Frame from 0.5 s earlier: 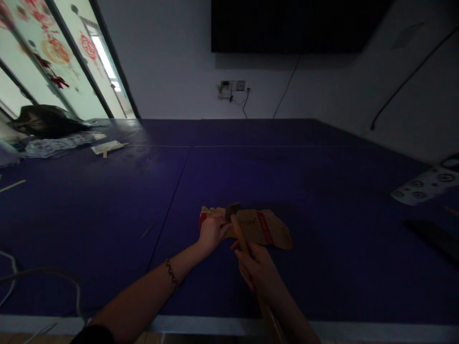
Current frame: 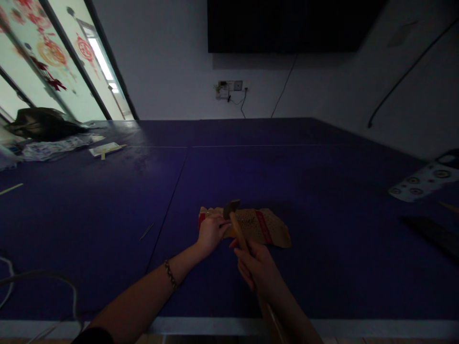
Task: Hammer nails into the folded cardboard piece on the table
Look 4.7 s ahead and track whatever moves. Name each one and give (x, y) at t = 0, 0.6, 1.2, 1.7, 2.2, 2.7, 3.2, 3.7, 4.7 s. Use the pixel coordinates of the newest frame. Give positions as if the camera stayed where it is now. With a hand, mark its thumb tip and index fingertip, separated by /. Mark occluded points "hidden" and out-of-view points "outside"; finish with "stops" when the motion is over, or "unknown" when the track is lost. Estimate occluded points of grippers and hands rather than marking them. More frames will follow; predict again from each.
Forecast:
wooden-handled hammer: (246, 254) (244, 256) (247, 257) (247, 256) (293, 234) (290, 237) (288, 238) (285, 241) (283, 243)
small metal nail: (148, 229) (148, 229) (148, 229) (148, 229) (148, 229) (148, 229) (148, 229) (147, 228) (140, 218)
left hand: (229, 224)/(232, 227) (228, 225)/(231, 227) (229, 225)/(230, 226) (230, 225)/(231, 226) (230, 225)/(232, 224) (227, 227)/(227, 211) (154, 226)/(154, 224) (143, 234)/(143, 240) (145, 220)/(141, 225)
right hand: (234, 249)/(232, 248) (232, 250)/(230, 250) (234, 250)/(231, 249) (235, 249)/(233, 249) (286, 201)/(283, 207) (283, 203)/(283, 210) (279, 203)/(282, 212) (271, 209)/(275, 216) (266, 211)/(271, 218)

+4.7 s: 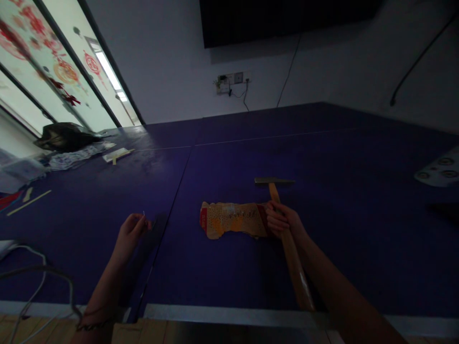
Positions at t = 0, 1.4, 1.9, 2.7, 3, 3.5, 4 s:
small metal nail: (144, 216) (224, 216) stops
left hand: (151, 217)/(147, 222) (225, 219)/(226, 219) stops

